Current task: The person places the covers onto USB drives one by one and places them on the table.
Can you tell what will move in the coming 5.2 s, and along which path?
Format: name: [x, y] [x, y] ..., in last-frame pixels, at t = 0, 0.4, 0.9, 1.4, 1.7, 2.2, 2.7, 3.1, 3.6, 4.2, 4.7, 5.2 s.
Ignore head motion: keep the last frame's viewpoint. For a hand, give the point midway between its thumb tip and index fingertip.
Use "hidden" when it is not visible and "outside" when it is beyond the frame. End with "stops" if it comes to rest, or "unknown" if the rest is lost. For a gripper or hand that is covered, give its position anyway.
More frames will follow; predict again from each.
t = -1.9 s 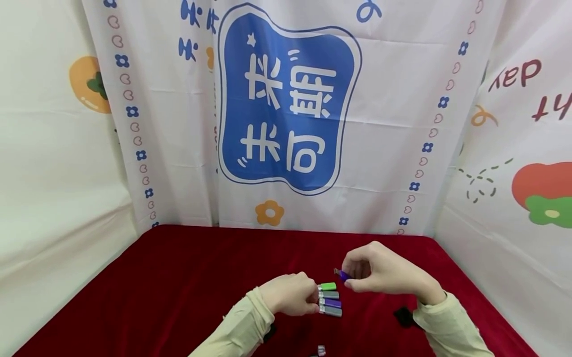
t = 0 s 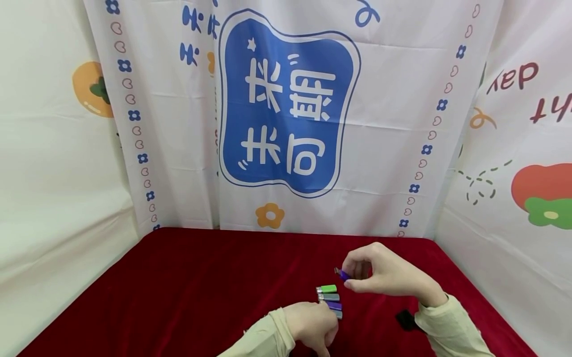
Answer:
clear USB cap: hidden hidden hidden hidden hidden [326, 261] [334, 266] [334, 272] [334, 276] [334, 275] [335, 276] [332, 282]
left hand: [316, 353] [316, 353] [314, 350] [322, 326] [321, 285] [325, 266] [328, 271] [327, 277] [327, 280] [326, 280] [326, 280] [324, 288]

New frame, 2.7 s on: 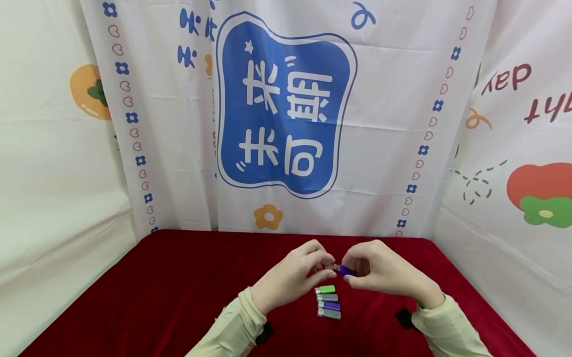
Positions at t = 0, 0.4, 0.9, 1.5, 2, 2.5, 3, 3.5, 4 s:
purple USB drive: [346, 271] [346, 275] [345, 277] [343, 278] [344, 277] [341, 284] [329, 313] [326, 320] [332, 322]
clear USB cap: [332, 267] [332, 273] [332, 276] [332, 276] [333, 276] [330, 283] [320, 313] [318, 320] [320, 321]
left hand: [326, 272] [325, 277] [326, 281] [324, 281] [324, 281] [322, 288] [311, 299] [309, 302] [306, 301]
right hand: [337, 275] [336, 278] [335, 280] [333, 281] [334, 281] [330, 288] [324, 317] [321, 322] [339, 340]

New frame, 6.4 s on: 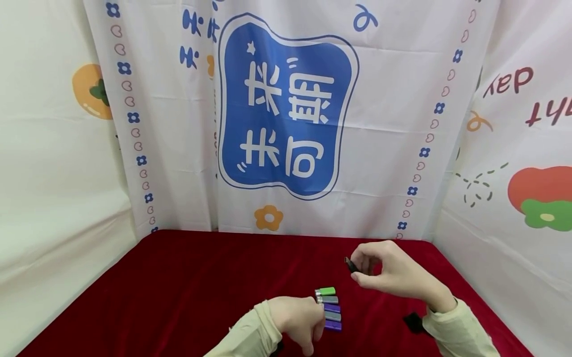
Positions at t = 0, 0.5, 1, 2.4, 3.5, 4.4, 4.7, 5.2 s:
black USB drive: [351, 266] [350, 268] [351, 269] [352, 269] [354, 272] [346, 280] stops
black USB cap: hidden hidden hidden hidden [316, 325] [325, 273] [328, 276] [328, 277]
right hand: [346, 274] [347, 277] [346, 276] [348, 277] [349, 279] [337, 285] stops

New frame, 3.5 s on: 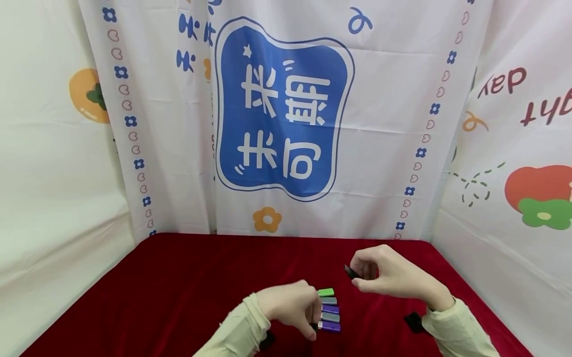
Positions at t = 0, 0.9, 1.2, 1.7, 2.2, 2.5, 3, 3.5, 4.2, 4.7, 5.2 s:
black USB drive: [351, 273] [343, 281] [343, 283] [344, 283] [344, 281] [343, 279] [343, 280] [343, 281] [342, 285] [332, 309] hidden
black USB cap: [315, 326] [322, 275] [325, 277] [326, 278] [326, 278] [326, 277] [326, 278] [327, 280] [326, 284] [321, 310] hidden
left hand: [308, 332] [318, 279] [320, 282] [321, 283] [318, 284] [318, 284] [319, 284] [321, 286] [319, 290] [303, 285] unknown
right hand: [346, 280] [335, 286] [333, 287] [332, 287] [331, 285] [329, 285] [328, 285] [328, 286] [327, 290] [322, 313] unknown

